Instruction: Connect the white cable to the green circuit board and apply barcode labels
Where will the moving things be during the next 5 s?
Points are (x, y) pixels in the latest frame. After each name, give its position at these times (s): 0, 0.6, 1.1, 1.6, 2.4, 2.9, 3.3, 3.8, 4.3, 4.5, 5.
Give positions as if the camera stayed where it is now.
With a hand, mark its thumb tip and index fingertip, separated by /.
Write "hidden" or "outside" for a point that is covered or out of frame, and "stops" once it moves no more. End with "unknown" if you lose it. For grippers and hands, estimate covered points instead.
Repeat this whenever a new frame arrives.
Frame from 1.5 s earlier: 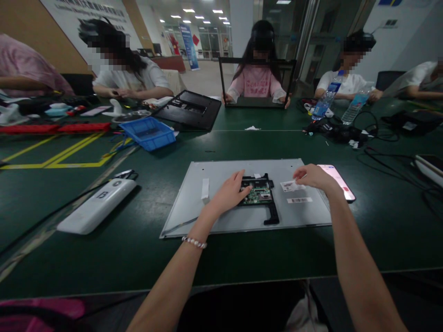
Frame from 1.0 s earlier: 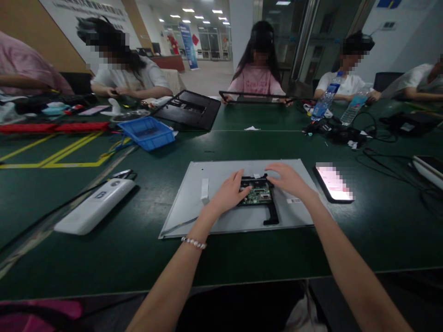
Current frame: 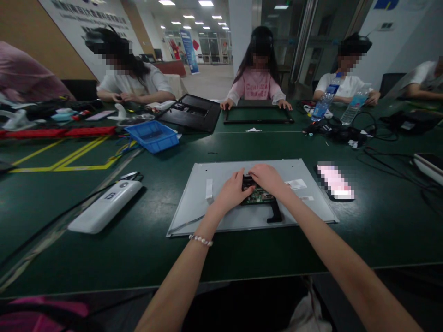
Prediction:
long white tape strip: (209, 189) (209, 189) (209, 189) (209, 189) (209, 189) (209, 189) (210, 189) (215, 191) (223, 206) (220, 205) (218, 203)
short white tape strip: (300, 184) (297, 184) (295, 184) (278, 191) (276, 192) (279, 194) stops
left hand: (254, 187)/(245, 169) (254, 187)/(246, 168) (268, 195)/(272, 188) (269, 193)/(275, 187) (276, 202)/(277, 197) (248, 175)/(252, 167) (211, 188)/(213, 179) (211, 180)/(211, 181) (216, 195)/(215, 194) (215, 197)/(216, 189) (222, 214)/(225, 206)
right hand: (254, 174)/(252, 177) (273, 173)/(268, 171) (298, 184)/(293, 182) (284, 190)/(282, 190) (280, 195)/(277, 193) (287, 187)/(281, 185) (285, 190)/(279, 189) (283, 189)/(277, 188) (236, 220)/(227, 203) (226, 234)/(222, 216) (226, 260)/(224, 218)

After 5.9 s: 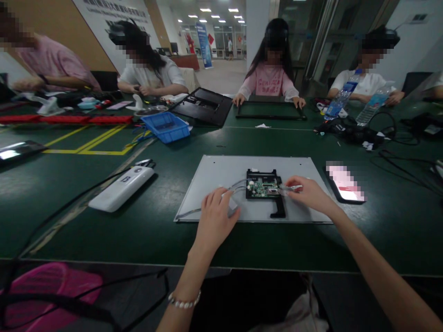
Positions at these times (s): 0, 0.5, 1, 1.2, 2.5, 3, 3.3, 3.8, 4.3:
long white tape strip: (229, 205) (226, 187) (210, 178) (208, 176) (207, 181) stops
small white tape square: (254, 171) (254, 171) (254, 171) (254, 171) (271, 157) (270, 153) stops
short white tape strip: (284, 189) (286, 188) (309, 182) (299, 185) (299, 184) (298, 183) (298, 184) (299, 184) hidden
left hand: (236, 208)/(235, 194) (231, 205)/(235, 205) (210, 188)/(214, 187) (219, 187)/(220, 187) (265, 160)/(263, 158) (225, 177)/(224, 166) (215, 179)/(221, 168) (255, 171)/(251, 157) (256, 172)/(253, 161)
right hand: (289, 193)/(285, 187) (289, 191)/(288, 187) (305, 184)/(305, 177) (298, 190)/(296, 182) (301, 189)/(296, 184) (301, 190)/(296, 184) (301, 190)/(296, 184) (302, 189)/(297, 182) (276, 165)/(273, 161)

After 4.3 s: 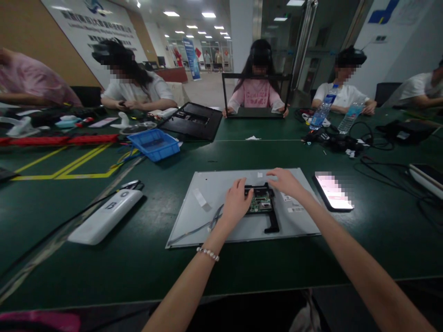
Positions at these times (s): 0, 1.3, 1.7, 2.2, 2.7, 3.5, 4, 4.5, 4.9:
small white tape square: (260, 174) (260, 174) (260, 174) (260, 174) (260, 174) (266, 178) (242, 185) (245, 185) hidden
left hand: (251, 190)/(247, 179) (249, 191)/(245, 180) (248, 191)/(244, 180) (248, 190)/(244, 180) (248, 189)/(244, 180) (242, 193)/(243, 181) (242, 194)/(243, 181) (243, 192)/(242, 180) (254, 196)/(260, 188)
right hand: (270, 180)/(266, 176) (279, 180)/(274, 178) (289, 193)/(283, 188) (292, 196)/(287, 193) (296, 195)/(292, 194) (269, 178)/(269, 179) (251, 187)/(247, 189) (257, 185)/(253, 183) (295, 195)/(291, 189)

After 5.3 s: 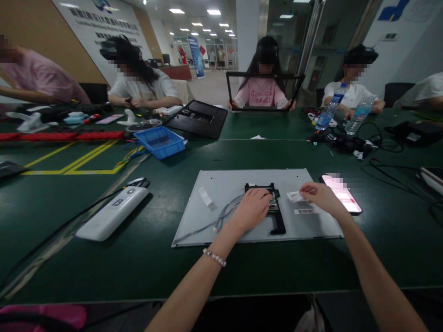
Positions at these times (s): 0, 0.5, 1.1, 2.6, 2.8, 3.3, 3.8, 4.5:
long white tape strip: (206, 198) (206, 198) (206, 198) (206, 198) (206, 198) (206, 198) (207, 197) (224, 215)
short white tape strip: (299, 196) (283, 204) (283, 204) (280, 204) (283, 205) (283, 202) (283, 203) (283, 208)
left hand: (268, 203)/(273, 199) (273, 206)/(278, 201) (277, 213)/(283, 208) (276, 213)/(282, 208) (278, 213)/(283, 207) (208, 186)/(207, 176) (203, 193)/(206, 190) (217, 207)/(218, 196)
right hand: (301, 195)/(299, 194) (286, 203)/(285, 202) (285, 203)/(284, 203) (284, 207)/(281, 204) (286, 201)/(282, 200) (289, 198)/(284, 199) (289, 198)/(284, 199) (242, 232)/(232, 217)

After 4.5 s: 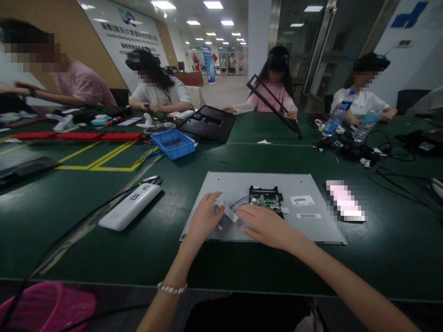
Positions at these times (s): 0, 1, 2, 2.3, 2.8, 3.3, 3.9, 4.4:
long white tape strip: (229, 213) (229, 213) (233, 215) (233, 215) (232, 214) (231, 212) (232, 214) (220, 207)
short white tape strip: (285, 210) (285, 210) (285, 210) (285, 210) (285, 210) (286, 206) (299, 200) (302, 198)
left hand: (223, 206)/(224, 196) (230, 216)/(228, 207) (226, 214)/(227, 206) (226, 214)/(227, 205) (226, 214)/(226, 206) (227, 212)/(223, 204) (225, 207)/(225, 193) (216, 192)/(222, 190)
right hand: (244, 229)/(237, 215) (234, 264)/(232, 227) (237, 266)/(234, 234) (237, 264)/(235, 234) (244, 251)/(238, 230) (290, 209)/(285, 203) (301, 200)/(300, 199) (305, 198)/(302, 192)

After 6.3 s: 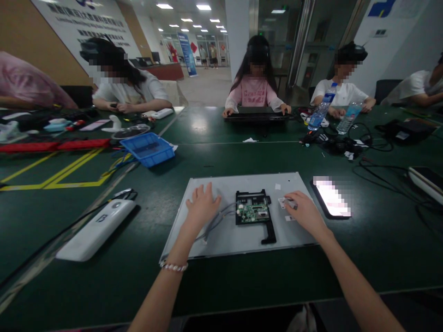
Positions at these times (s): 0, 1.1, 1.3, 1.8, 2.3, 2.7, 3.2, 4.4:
small white tape square: (278, 186) (278, 186) (278, 186) (278, 186) (277, 187) (278, 187) (278, 192) (261, 192)
left hand: (219, 197)/(211, 184) (209, 203)/(206, 188) (224, 199)/(222, 184) (249, 203)/(247, 189) (249, 204)/(247, 192) (248, 203)/(246, 191) (248, 204)/(245, 191) (246, 227)/(243, 194)
right hand: (288, 205)/(283, 198) (291, 204)/(288, 201) (292, 202)/(290, 199) (288, 201)/(284, 193) (281, 191)/(278, 191) (281, 189)/(277, 187) (284, 194)/(277, 192) (264, 192)/(260, 191)

